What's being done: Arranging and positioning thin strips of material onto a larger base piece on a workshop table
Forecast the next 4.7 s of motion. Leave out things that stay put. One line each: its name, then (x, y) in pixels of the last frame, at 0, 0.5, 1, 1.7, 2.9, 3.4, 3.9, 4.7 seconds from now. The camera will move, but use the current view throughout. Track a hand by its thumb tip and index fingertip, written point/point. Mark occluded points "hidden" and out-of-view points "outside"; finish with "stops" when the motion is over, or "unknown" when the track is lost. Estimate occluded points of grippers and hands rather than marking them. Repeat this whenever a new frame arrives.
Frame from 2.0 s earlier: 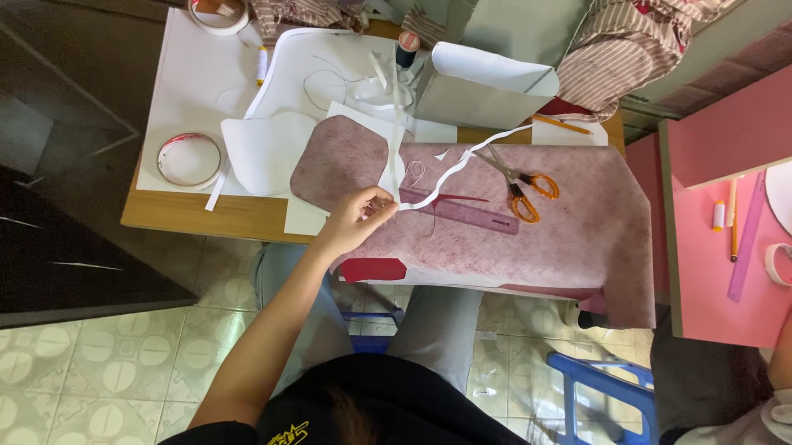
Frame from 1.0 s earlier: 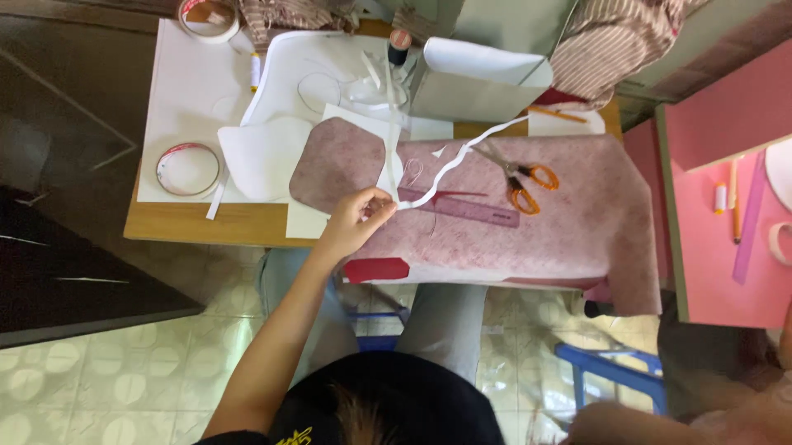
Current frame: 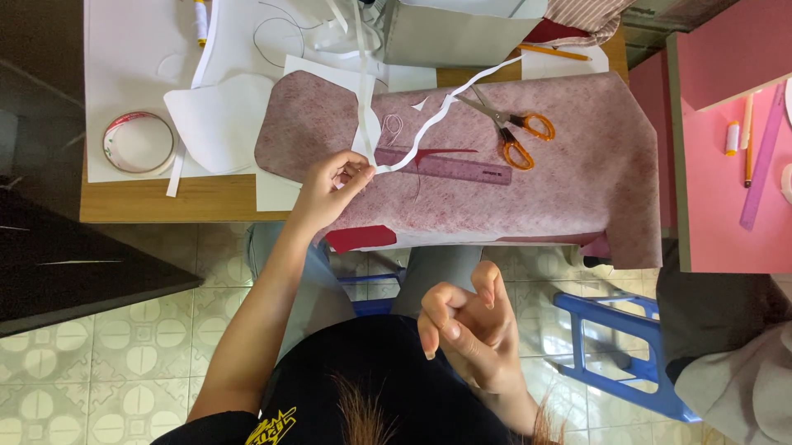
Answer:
right hand: (445, 324)/(482, 308) (442, 336)/(480, 309) (436, 358)/(487, 311) (438, 373)/(483, 317) (430, 369)/(478, 323) (427, 370)/(474, 318) (434, 353)/(465, 323) (410, 397)/(372, 387)

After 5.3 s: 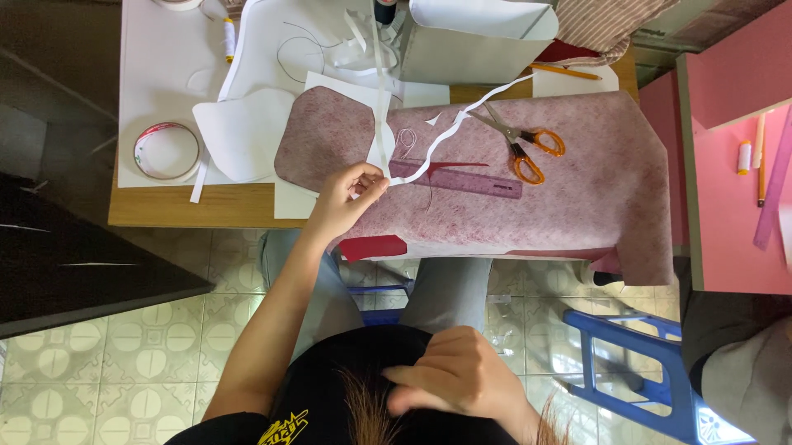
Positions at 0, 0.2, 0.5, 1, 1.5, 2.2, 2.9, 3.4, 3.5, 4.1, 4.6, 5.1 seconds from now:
right hand: (392, 400)/(399, 373) (392, 392)/(380, 375) (361, 425)/(354, 392) outside/(324, 435) outside/(324, 429) (340, 444)/(326, 428) outside/(317, 433) outside/(311, 436) outside/(317, 436) outside/(320, 435) outside/(317, 418) outside/(319, 431)

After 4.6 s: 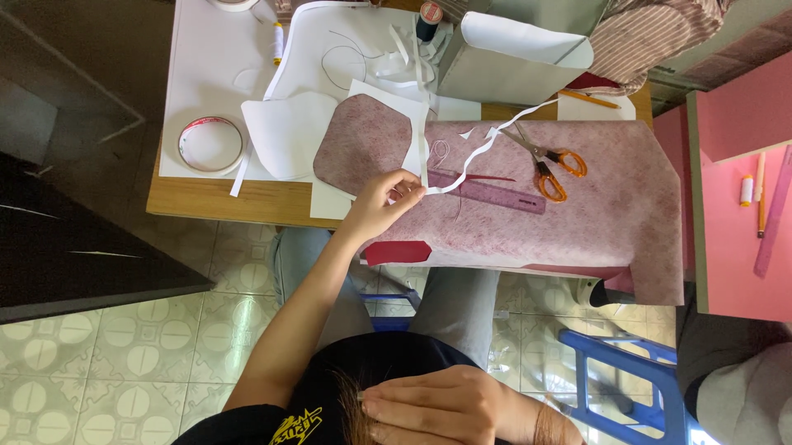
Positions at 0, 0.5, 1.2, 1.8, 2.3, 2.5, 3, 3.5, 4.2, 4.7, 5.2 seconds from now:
right hand: (410, 437)/(374, 410) (394, 439)/(378, 422) (393, 434)/(375, 419) (399, 440)/(377, 425) (405, 440)/(380, 424) (406, 440)/(380, 418) outside outside (427, 193)/(425, 179) (423, 200)/(426, 188) (423, 201)/(427, 188)

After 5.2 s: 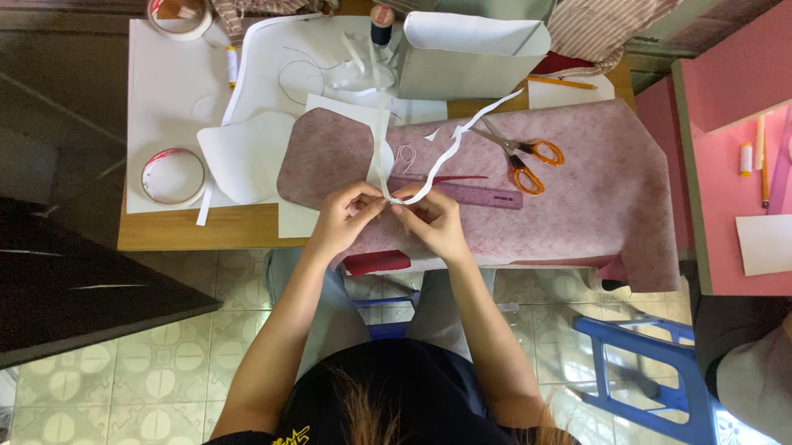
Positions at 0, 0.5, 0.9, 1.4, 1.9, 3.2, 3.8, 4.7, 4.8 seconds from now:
right hand: (392, 209)/(394, 196) (396, 204)/(399, 197) (400, 204)/(397, 196) (396, 200)/(395, 187) (391, 203)/(394, 194) (393, 200)/(392, 198) (407, 193)/(402, 195) (396, 198)/(396, 194) (397, 197)/(396, 194)

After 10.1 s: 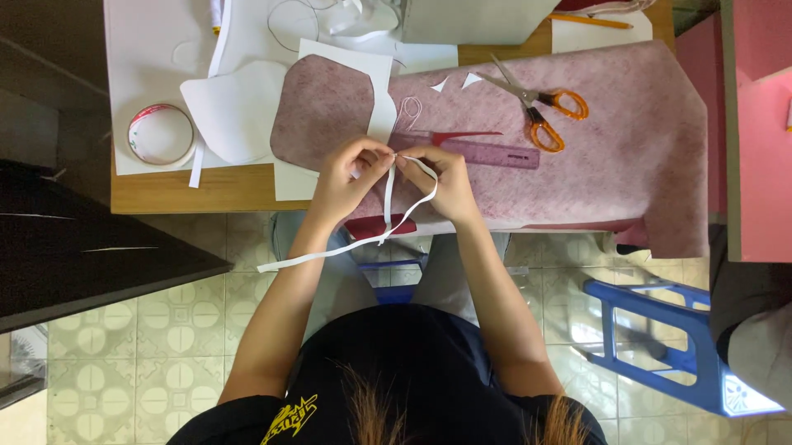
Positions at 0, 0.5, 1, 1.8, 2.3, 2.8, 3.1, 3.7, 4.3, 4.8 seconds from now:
right hand: (399, 161)/(395, 156) (442, 137)/(397, 161) (395, 171)/(396, 152) (399, 169)/(397, 164) stops

